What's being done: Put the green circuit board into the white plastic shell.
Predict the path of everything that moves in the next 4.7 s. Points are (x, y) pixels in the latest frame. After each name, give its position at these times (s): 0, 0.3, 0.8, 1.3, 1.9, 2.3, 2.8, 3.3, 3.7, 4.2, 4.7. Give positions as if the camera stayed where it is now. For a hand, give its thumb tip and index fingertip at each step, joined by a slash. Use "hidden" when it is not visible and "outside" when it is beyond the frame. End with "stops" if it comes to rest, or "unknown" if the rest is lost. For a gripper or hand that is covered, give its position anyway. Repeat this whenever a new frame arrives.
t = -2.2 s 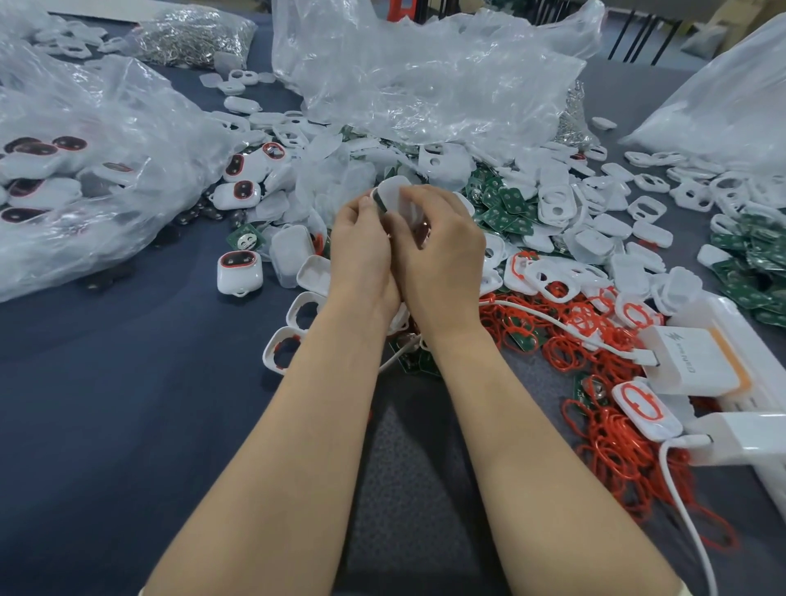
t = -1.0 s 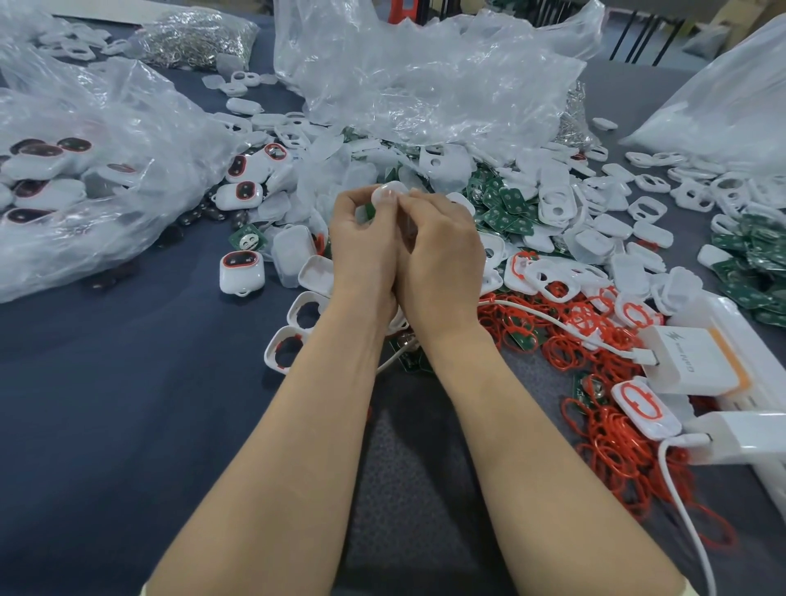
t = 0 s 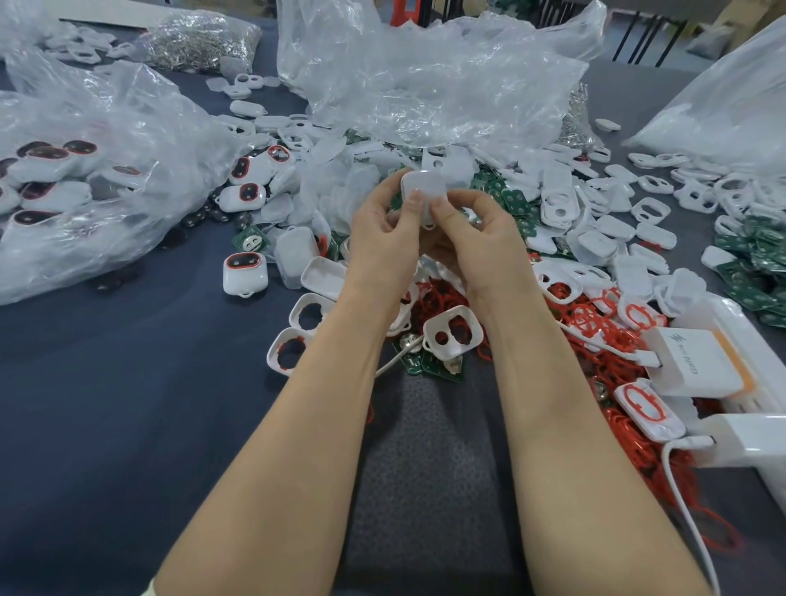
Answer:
white device with red-rimmed black face: (424, 195) (446, 186) (453, 203) (443, 206) (438, 189) (439, 197) (429, 208) (427, 200) (431, 201) (429, 201) (434, 197)
left hand: (416, 194)/(416, 185) (436, 199)/(436, 203) (435, 207)/(444, 203) (429, 210)/(431, 202) (425, 208)/(437, 198) (425, 210)/(434, 175) (419, 195)/(417, 187) (426, 193)/(423, 192) (433, 196)/(426, 192) (432, 194)/(426, 187) (425, 185)/(431, 182)
right hand: (430, 203)/(428, 202) (445, 198)/(442, 184) (455, 195)/(445, 194) (457, 208)/(449, 198) (445, 197)/(430, 212) (451, 188)/(434, 195) (433, 214)/(426, 211) (432, 213)/(424, 208) (436, 212)/(430, 206) (432, 211)/(426, 206) (447, 182)/(439, 185)

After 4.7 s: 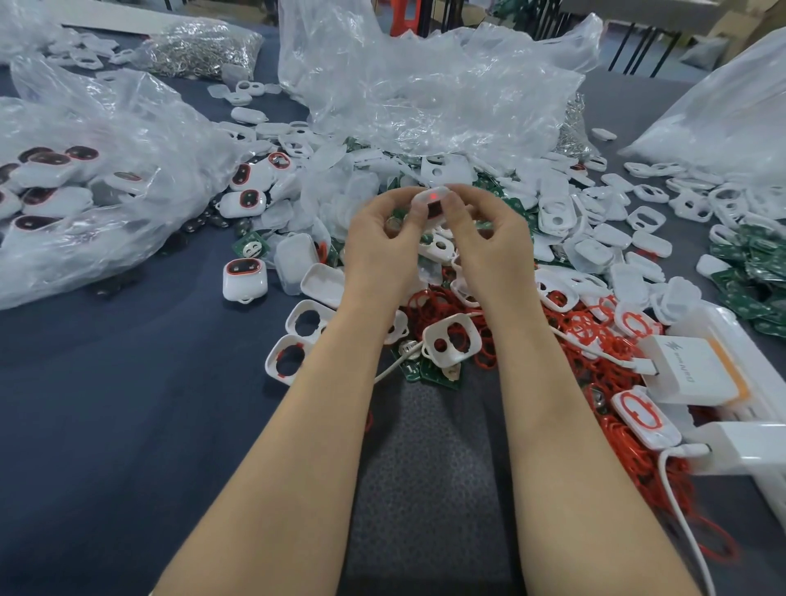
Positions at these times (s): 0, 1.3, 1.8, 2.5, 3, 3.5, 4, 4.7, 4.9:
left hand: (424, 194)/(431, 191) (412, 221)/(441, 201) (427, 208)/(433, 208) (415, 195)/(426, 197) (428, 209)/(438, 206) (412, 203)/(426, 194) (419, 209)/(416, 193) (438, 222)/(438, 199) (441, 226)/(436, 202)
right hand: (447, 191)/(438, 194) (454, 188)/(429, 217) (430, 239)/(428, 202) (420, 227)/(417, 199) (431, 215)/(434, 209) (429, 239)/(430, 199) (426, 220)/(427, 194) (484, 183)/(453, 209) (463, 200)/(452, 205)

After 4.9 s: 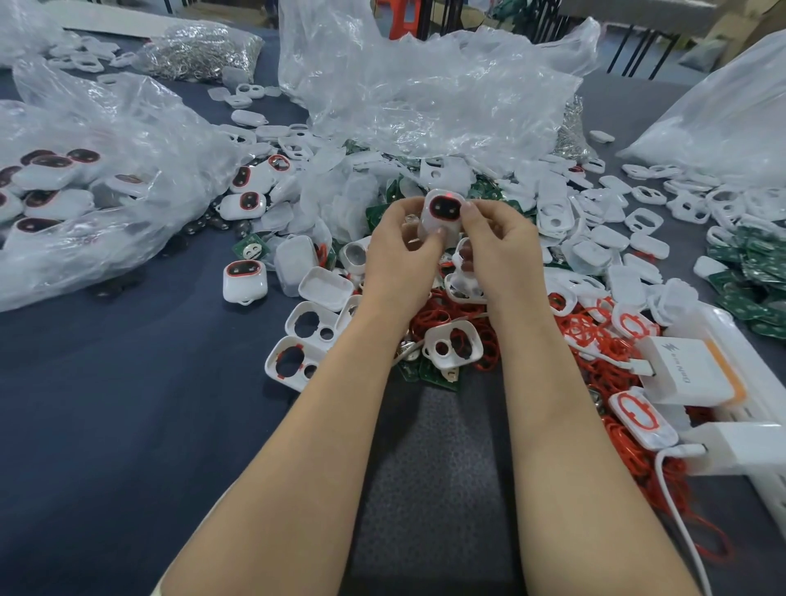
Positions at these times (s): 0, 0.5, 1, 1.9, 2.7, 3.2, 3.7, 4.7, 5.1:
white device with red-rimmed black face: (443, 216) (458, 224) (429, 247) (417, 237) (432, 244) (447, 232) (446, 229) (441, 221) (437, 231)
left hand: (441, 227)/(435, 203) (435, 229)/(444, 207) (425, 247)/(415, 236) (415, 235)/(405, 221) (425, 247)/(423, 241) (433, 225)/(434, 220) (436, 220)/(441, 214) (425, 204)/(434, 214) (419, 214)/(432, 222)
right hand: (462, 201)/(451, 207) (463, 224)/(460, 213) (442, 252)/(429, 228) (427, 246)/(426, 224) (446, 236)/(432, 239) (446, 226)/(444, 213) (445, 225)/(441, 213) (449, 208)/(440, 210) (447, 217)/(438, 221)

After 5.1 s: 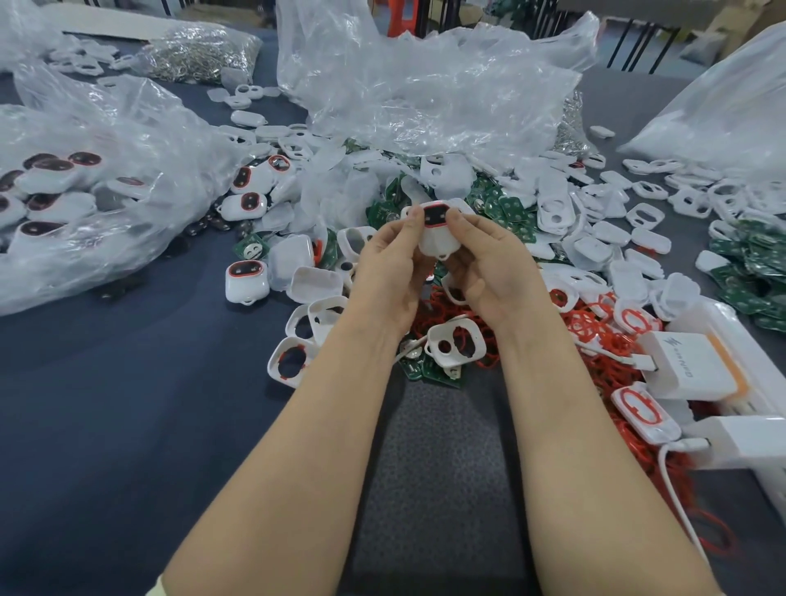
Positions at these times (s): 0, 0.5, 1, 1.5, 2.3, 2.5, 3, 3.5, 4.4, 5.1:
white device with red-rimmed black face: (437, 229) (430, 232) (437, 232) (402, 236) (419, 236) (417, 229) (425, 223) (420, 227) stops
left hand: (419, 212)/(432, 220) (409, 219)/(414, 208) (383, 221)/(385, 218) (388, 242)/(388, 253) (399, 219)/(403, 218) (403, 222)/(393, 212) (415, 218)/(414, 207) (414, 217)/(407, 208) (419, 226)/(408, 215) (419, 224)/(413, 211)
right hand: (447, 214)/(438, 219) (439, 221)/(434, 221) (438, 245)/(447, 215) (408, 249)/(410, 241) (440, 241)/(413, 218) (434, 225)/(429, 200) (416, 244)/(413, 236) (418, 247)/(409, 238) (412, 255)/(401, 238) (411, 250)/(402, 239)

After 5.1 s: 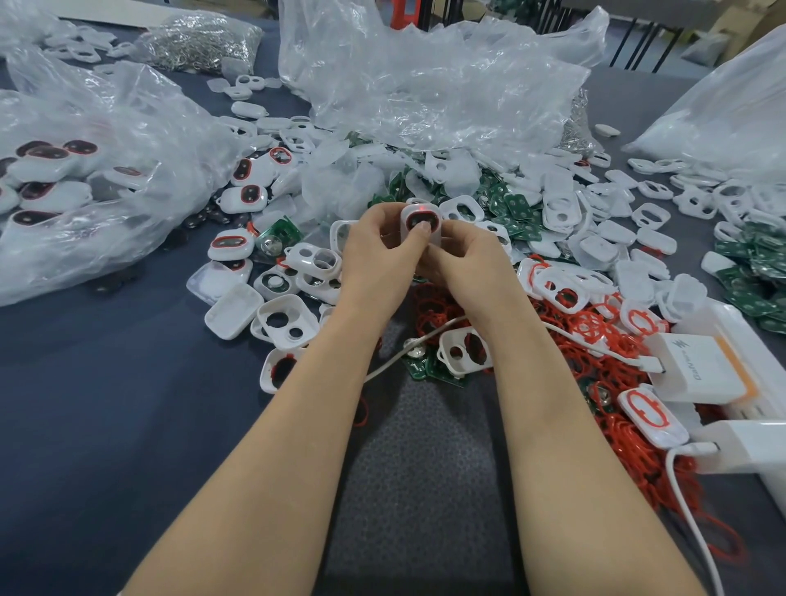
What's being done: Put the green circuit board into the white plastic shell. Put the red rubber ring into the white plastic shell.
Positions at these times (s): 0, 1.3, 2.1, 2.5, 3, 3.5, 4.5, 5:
white device with red-rimmed black face: (420, 225) (433, 224) (428, 216) (429, 222) (420, 214) (422, 216) (58, 172) (29, 191)
clear plastic bag of assembled devices: (103, 175) (103, 175) (103, 175) (103, 175) (103, 175) (103, 175) outside outside
left hand: (423, 221)/(417, 207) (415, 204)/(429, 203) (407, 205)/(416, 204) (413, 210)/(422, 212) (408, 211)/(412, 211) (412, 212)/(415, 206) (10, 172)/(30, 168) (109, 160)/(107, 143)
right hand: (415, 247)/(405, 236) (447, 211)/(429, 208) (438, 209)/(423, 212) (431, 221)/(423, 221) (423, 219)/(414, 222) (422, 234)/(416, 230) (112, 176)/(114, 160) (271, 144)/(240, 134)

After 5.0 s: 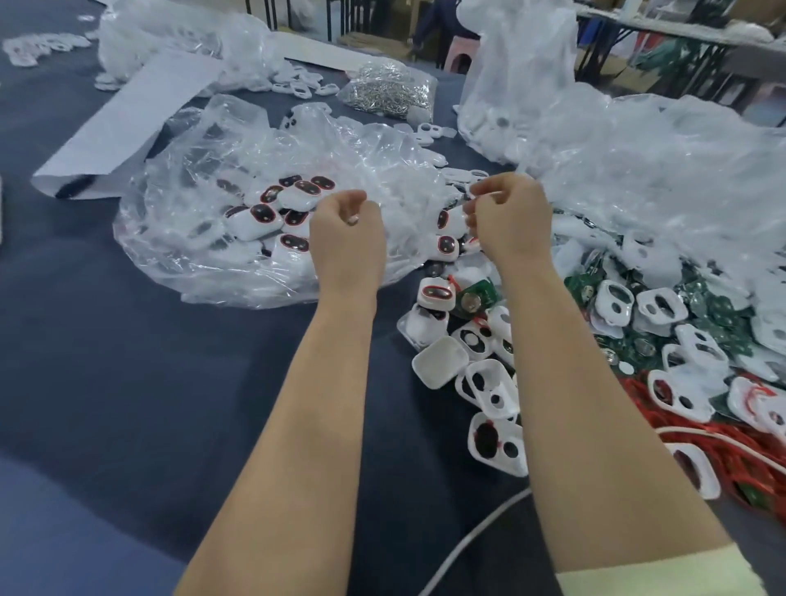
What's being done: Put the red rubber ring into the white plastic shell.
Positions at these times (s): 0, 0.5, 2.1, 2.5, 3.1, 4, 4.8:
clear plastic bag of assembled devices: (276, 206) (279, 208) hidden hidden (359, 210) stops
white plastic shell with two holes: hidden hidden (348, 227) (332, 235) (504, 228) (594, 280) (630, 316)
left hand: (364, 207)/(366, 192) (328, 224)/(326, 201) unknown
right hand: (488, 209)/(464, 197) (424, 184)/(409, 173) (390, 232)/(365, 213) (351, 240)/(332, 217) (518, 234)/(505, 252) (591, 351)/(586, 347) (656, 309)/(659, 300)

